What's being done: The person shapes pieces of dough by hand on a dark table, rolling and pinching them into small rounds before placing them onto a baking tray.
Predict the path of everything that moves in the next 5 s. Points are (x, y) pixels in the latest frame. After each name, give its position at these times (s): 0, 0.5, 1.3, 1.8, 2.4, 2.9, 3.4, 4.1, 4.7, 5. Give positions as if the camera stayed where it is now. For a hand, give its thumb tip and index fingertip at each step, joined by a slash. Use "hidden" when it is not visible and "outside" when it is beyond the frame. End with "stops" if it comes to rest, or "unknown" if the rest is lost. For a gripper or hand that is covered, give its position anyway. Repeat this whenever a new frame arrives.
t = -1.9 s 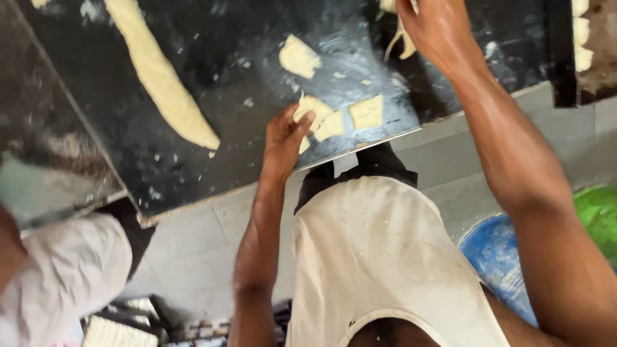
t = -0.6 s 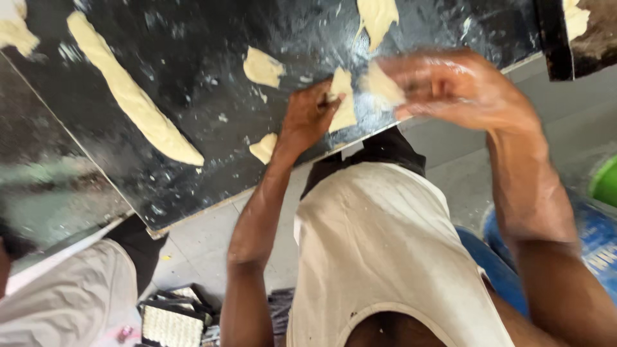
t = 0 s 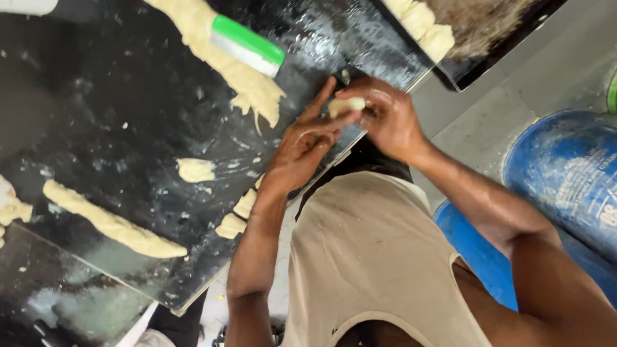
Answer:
small dough piece: (298, 161) (281, 184) (288, 138) (309, 146) (319, 140) (328, 131) (484, 46) hidden hidden hidden
small dough piece: (247, 202) (247, 202) (247, 202) (247, 202) (247, 202) (247, 202) (241, 198) (234, 193) (267, 176) (285, 187)
left hand: (330, 136)/(346, 105) (278, 189)/(276, 173) (283, 175)/(275, 160) (304, 189)/(305, 169) (305, 179)/(293, 158) (322, 150)/(327, 132) (297, 129)/(305, 116) (219, 204)/(228, 182) (274, 171)/(267, 162) (302, 183)/(301, 171)

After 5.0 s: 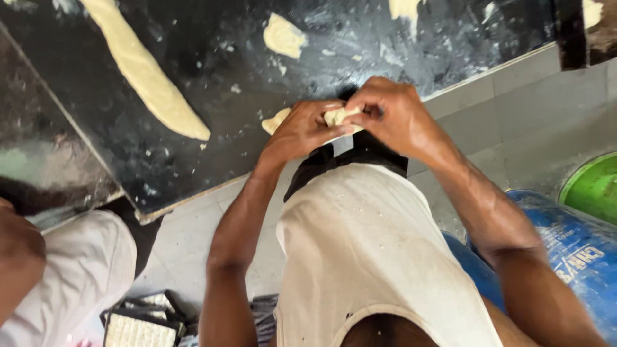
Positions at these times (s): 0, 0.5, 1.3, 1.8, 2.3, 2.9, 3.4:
small dough piece: (341, 118) (342, 111) (372, 112) (535, 70) hidden hidden hidden
small dough piece: (276, 121) (276, 121) (276, 121) (276, 121) (201, 131) (249, 31) (310, 69)
left hand: (342, 131)/(341, 122) (349, 127)/(348, 101) (371, 112)/(383, 100) (253, 97)/(253, 87) (201, 138)/(194, 129) (263, 28)/(262, 14) (314, 84)/(327, 58)
right hand: (350, 115)/(349, 100) (361, 115)/(355, 89) (386, 126)/(389, 114) (554, 85)/(561, 79) (348, 117)/(338, 107) (319, 83)/(304, 68) (322, 97)/(324, 71)

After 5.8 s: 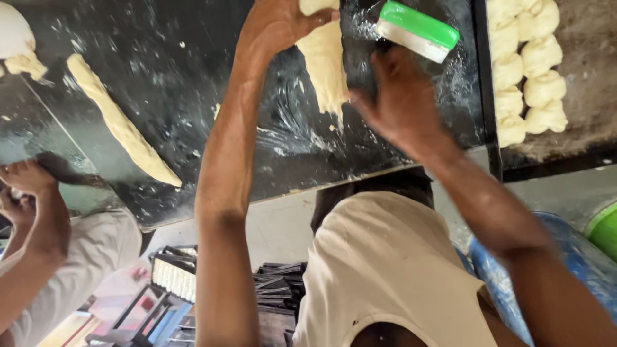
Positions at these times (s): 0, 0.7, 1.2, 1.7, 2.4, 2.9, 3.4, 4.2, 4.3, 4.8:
green-handled dough scraper: (416, 31) (416, 31) (416, 31) (416, 31) (416, 31) (416, 31) outside (376, 59) (330, 106) (202, 193)
long dough strip: (323, 53) (354, 170) (297, 202) (272, 193) (303, 162) stops
left hand: (333, 21)/outside (308, 182)/(299, 168) (227, 219)/(220, 209) (209, 220)/(198, 211) outside (203, 193)/(184, 183) (241, 202)/(212, 180) (242, 202)/(226, 180) (249, 207)/(211, 180) (234, 212)/(211, 199)
right hand: (347, 102)/(376, 63) (366, 202)/(389, 137) (254, 260)/(237, 209) (345, 186)/(356, 169) (391, 202)/(405, 199) (422, 135)/(430, 119) (392, 10)/outside (373, 56)/(377, 3) (334, 96)/(329, 61) (221, 192)/(203, 178)

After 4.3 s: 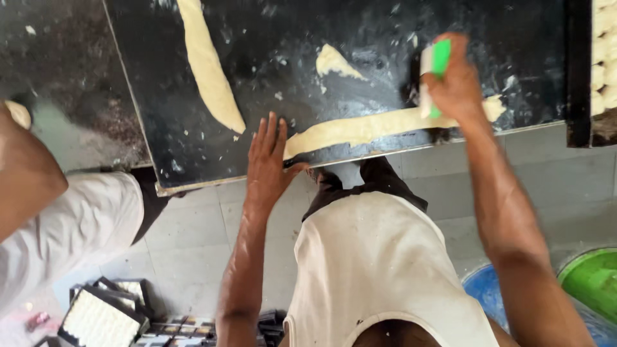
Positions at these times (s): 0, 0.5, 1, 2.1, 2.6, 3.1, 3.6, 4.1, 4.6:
green-handled dough scraper: (434, 79) (293, 121) (380, 97) (519, 45) outside stops
small dough piece: hidden hidden (278, 137) (335, 108) (350, 116) (415, 17) (424, 23) (433, 66) (411, 43)
small dough scrap: hidden hidden hidden (514, 98) (492, 100) hidden hidden hidden hidden
left hand: (305, 167)/(283, 125) (288, 170)/(272, 146) (279, 145)/(270, 123) (341, 111)/(337, 98) (353, 113)/(347, 100) (421, 25)/(412, 4) (427, 22)/(423, 4) (434, 85)/(435, 46) (417, 43)/(409, 27)
right hand: (429, 77)/(444, 43) (296, 136)/(292, 111) (373, 113)/(377, 92) (525, 21)/outside (485, 109)/(491, 95) (413, 61)/(410, 46) (457, 75)/(449, 63) (433, 73)/(431, 54) (349, 158)/(334, 147)

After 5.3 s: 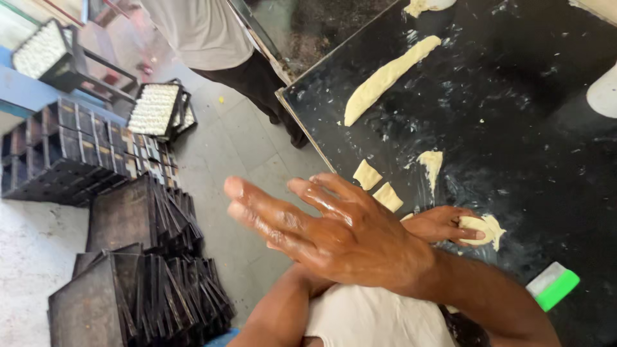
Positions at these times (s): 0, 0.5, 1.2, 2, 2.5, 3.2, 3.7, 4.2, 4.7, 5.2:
small dough piece: (477, 229) (460, 232) (475, 247) (462, 245) (464, 245) (519, 318) outside hidden hidden hidden
square dough piece: (416, 304) (416, 304) (416, 304) (416, 304) (416, 304) (416, 304) (416, 304) (416, 304) (475, 289) (448, 249)
left hand: (477, 237)/(478, 225) (463, 241)/(471, 220) (466, 249)/(490, 243) (444, 257)/(455, 247) (452, 250)/(461, 236) (506, 309)/(516, 318) (551, 274)/(570, 280) (476, 247)/(490, 247) (463, 296)/(488, 283) (441, 244)/(461, 249)
right hand: (273, 241)/(230, 221) (460, 222)/(457, 201) (476, 252)/(491, 244) (355, 299)/(402, 255) (393, 255)/(405, 217) (494, 326)/(514, 325) outside outside (486, 296)/(495, 299) (437, 257)/(463, 256)

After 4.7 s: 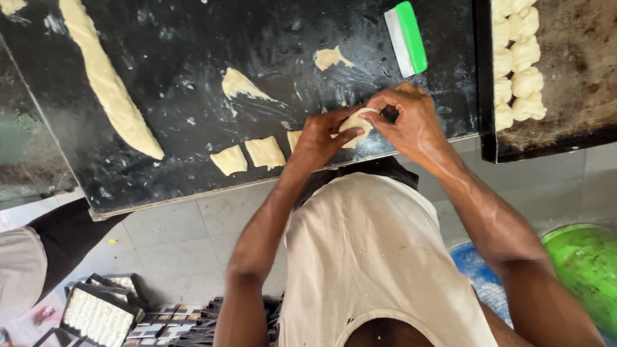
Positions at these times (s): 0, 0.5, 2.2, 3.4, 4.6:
square dough piece: (358, 123) (308, 141) hidden hidden hidden
square dough piece: hidden hidden (319, 152) (213, 51) (294, 122)
left hand: (363, 134)/(361, 103) (304, 138)/(317, 121) (320, 160)/(327, 144) (202, 56)/(198, 43) (293, 135)/(294, 109)
right hand: (369, 115)/(374, 106) (310, 155)/(310, 137) unknown

